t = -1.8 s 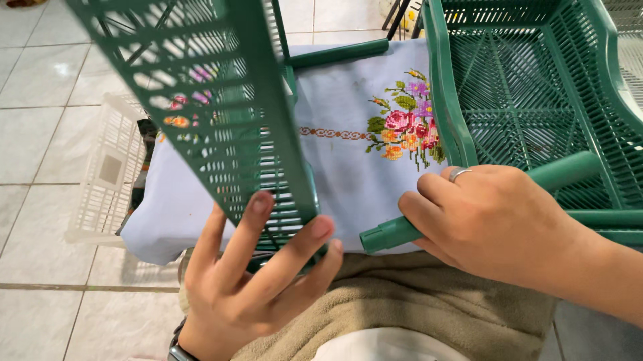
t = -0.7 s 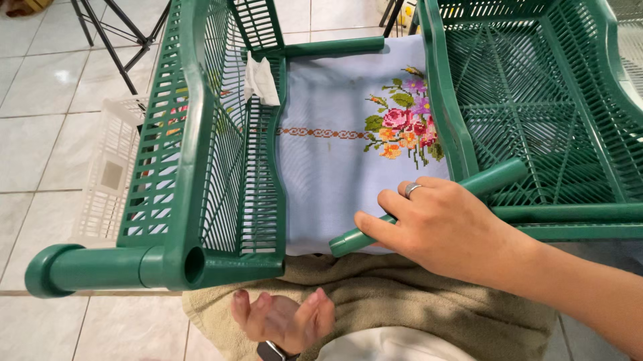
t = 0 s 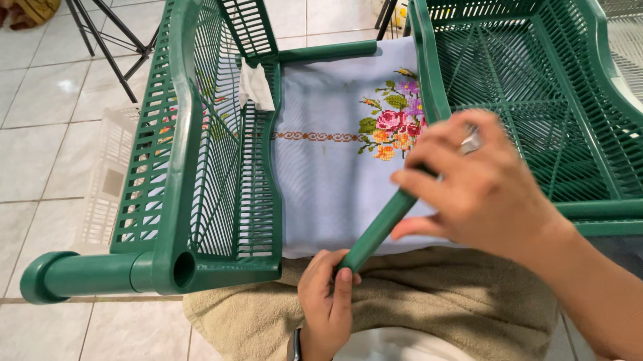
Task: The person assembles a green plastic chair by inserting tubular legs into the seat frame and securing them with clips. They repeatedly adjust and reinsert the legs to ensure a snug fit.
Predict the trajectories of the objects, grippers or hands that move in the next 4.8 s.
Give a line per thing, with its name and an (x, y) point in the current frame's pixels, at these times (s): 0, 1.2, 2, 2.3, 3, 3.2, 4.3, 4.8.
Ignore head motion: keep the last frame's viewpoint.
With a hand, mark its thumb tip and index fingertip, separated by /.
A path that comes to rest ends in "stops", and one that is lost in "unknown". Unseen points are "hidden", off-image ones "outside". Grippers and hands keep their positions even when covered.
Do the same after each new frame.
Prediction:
green plastic tube leg: (400, 206) (456, 175) (442, 186) (443, 189) (506, 162) (543, 152) (577, 150) (574, 160)
left hand: (348, 265)/(353, 255) (424, 261)/(423, 215) (420, 273)/(424, 200) (417, 278)/(426, 203) (407, 231)/(412, 197) (433, 208)/(441, 173) (491, 161)/(506, 143) (475, 160)/(476, 165)
right hand: (390, 230)/(402, 173) (475, 138)/(493, 89) (480, 146)/(471, 104) (473, 146)/(470, 112) (594, 141)/(613, 105) (640, 146)/outside outside (627, 161)/outside

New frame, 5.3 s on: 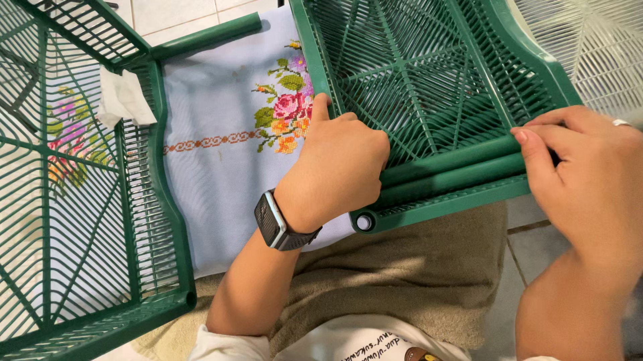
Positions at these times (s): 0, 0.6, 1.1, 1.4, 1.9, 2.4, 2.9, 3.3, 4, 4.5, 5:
green slotted plastic rack tray with feet: (65, 172) (65, 172) (65, 172) (65, 172) (65, 172) (65, 172) (65, 172) (65, 198) (39, 195) (102, 145) (117, 133)
green plastic tube leg: (457, 158) (462, 160) (452, 186) stops
crumpled white tissue: (124, 98) (124, 98) (124, 98) (124, 98) (124, 98) (124, 98) (124, 98) (124, 98) (107, 112) (124, 73) (73, 3)
left hand: (359, 172)/(366, 173) (380, 185)/(365, 175) (367, 209)/(363, 144) (303, 238)/(263, 152) (260, 261)/(219, 215) (256, 266)/(230, 227) outside outside outside outside (61, 329)/(21, 326)
right hand: (524, 132)/(520, 133) (531, 132)/(524, 129) (456, 163)/(454, 135) (350, 206)/(339, 160) (258, 263)/(241, 231) (262, 262)/(252, 229) (253, 264)/(248, 235) (251, 256)/(246, 236) (242, 255)/(234, 237) (228, 276)/(206, 228) (221, 223)/(203, 206)

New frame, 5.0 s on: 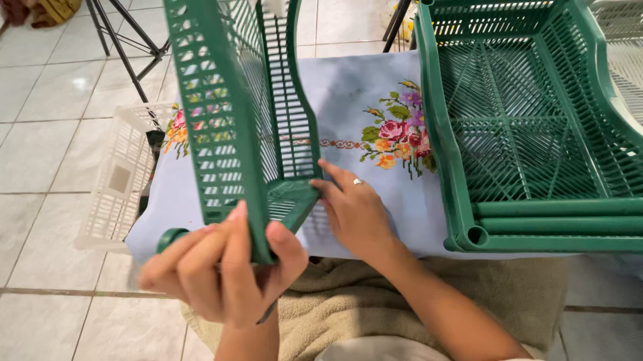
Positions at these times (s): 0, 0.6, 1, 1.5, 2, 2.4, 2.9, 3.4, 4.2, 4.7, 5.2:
green slotted plastic rack tray with feet: (246, 110) (245, 132) (249, 133) (260, 129) (298, 107) (350, 105) (292, 96) (300, 89) (453, 74) (368, 140) (351, 131)
green plastic tube leg: hidden hidden hidden hidden hidden hidden hidden hidden hidden (565, 292) (548, 267)
crumpled white tissue: (273, 7) (315, 177) (311, 189) (358, 290) (358, 282) stops
left hand: (270, 220)/(241, 211) (286, 285)/(269, 288) (297, 276)/(281, 279) (324, 268)/(306, 274) (344, 257)/(327, 262) (348, 239)/(335, 239) (347, 225)/(331, 226) (342, 221)/(336, 215) (326, 198)/(317, 186) (335, 226)/(306, 203) outside/(248, 359)
right hand: (325, 200)/(316, 181) (324, 194)/(344, 145) (339, 203)/(325, 183) (376, 275)/(359, 267) (383, 248)/(353, 215) (347, 242)/(342, 213) (357, 221)/(361, 174) (319, 192)/(327, 125) (323, 188)/(328, 165) (318, 165)/(319, 136) (316, 172)/(315, 137)

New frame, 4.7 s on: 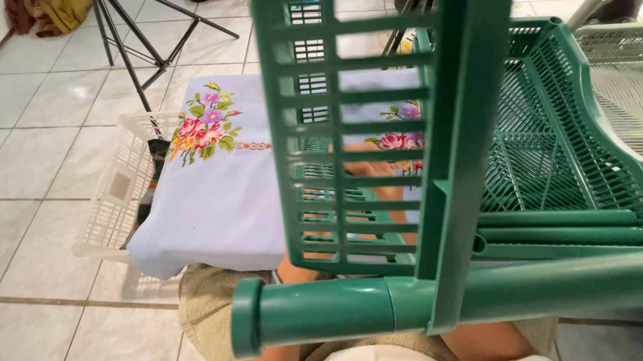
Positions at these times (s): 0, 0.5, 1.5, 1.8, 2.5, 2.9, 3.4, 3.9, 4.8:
green slotted plastic rack tray with feet: (372, 150) (355, 143) (273, 126) (255, 127) (253, 134) (251, 137) (253, 138) (240, 120) (239, 126)
green plastic tube leg: (558, 291) (541, 271) (416, 215) (412, 210) (408, 202) (405, 203) (408, 201) (392, 199) (370, 192)
left hand: (343, 226)/(316, 204) (353, 349)/(271, 335) (321, 240)/(301, 231) (321, 239)/(302, 227) (326, 237)/(308, 226) (323, 235)/(314, 227) (315, 232)/(305, 227) (300, 200)/(308, 192) (285, 201)/(303, 191)
right hand: (326, 171)/(328, 144) (324, 177)/(324, 144) (358, 256)/(358, 204) (375, 255)/(375, 239) (353, 235)/(345, 210) (349, 229)/(346, 215) (341, 236)/(353, 221) (325, 227)/(335, 208) (328, 212)/(334, 201)

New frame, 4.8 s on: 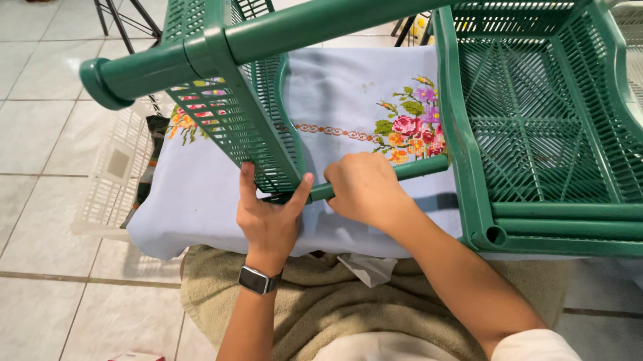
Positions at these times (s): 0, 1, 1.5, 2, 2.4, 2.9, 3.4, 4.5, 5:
green slotted plastic rack tray with feet: (241, 105) (262, 103) (265, 100) (252, 104) (254, 103) (249, 104) (237, 102) (237, 110) (224, 105)
green plastic tube leg: (380, 178) (377, 195) (375, 195) (380, 196) (379, 198) (380, 196) (380, 194) (383, 209) (379, 204)
left hand: (290, 187)/(310, 177) (305, 183)/(314, 174) (305, 185)/(305, 175) (298, 185)/(315, 181) (306, 184)/(307, 176) (295, 183)/(312, 181) (291, 185)/(305, 179) (289, 187)/(298, 179) (283, 192)/(283, 182)
right hand: (336, 198)/(341, 187) (333, 210)/(343, 203) (329, 200)/(335, 195) (338, 211)/(345, 204) (334, 212)/(343, 204) (339, 209)/(343, 202) (342, 213)/(357, 205) (357, 220)/(364, 211) (350, 209)/(360, 200)

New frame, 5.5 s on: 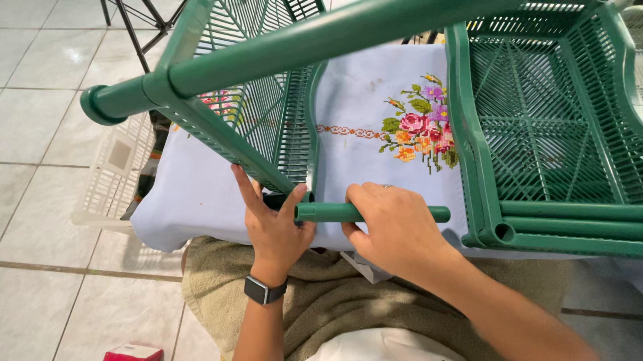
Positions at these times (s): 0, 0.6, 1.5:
green slotted plastic rack tray with feet: (241, 105) (226, 97) (270, 102)
green plastic tube leg: (372, 213) (376, 226) (384, 231)
left hand: (305, 205)/(304, 182) (314, 205)/(303, 187) (316, 214)/(277, 215)
right hand: (347, 221)/(357, 211) (355, 238)/(363, 225) (360, 239)/(370, 227)

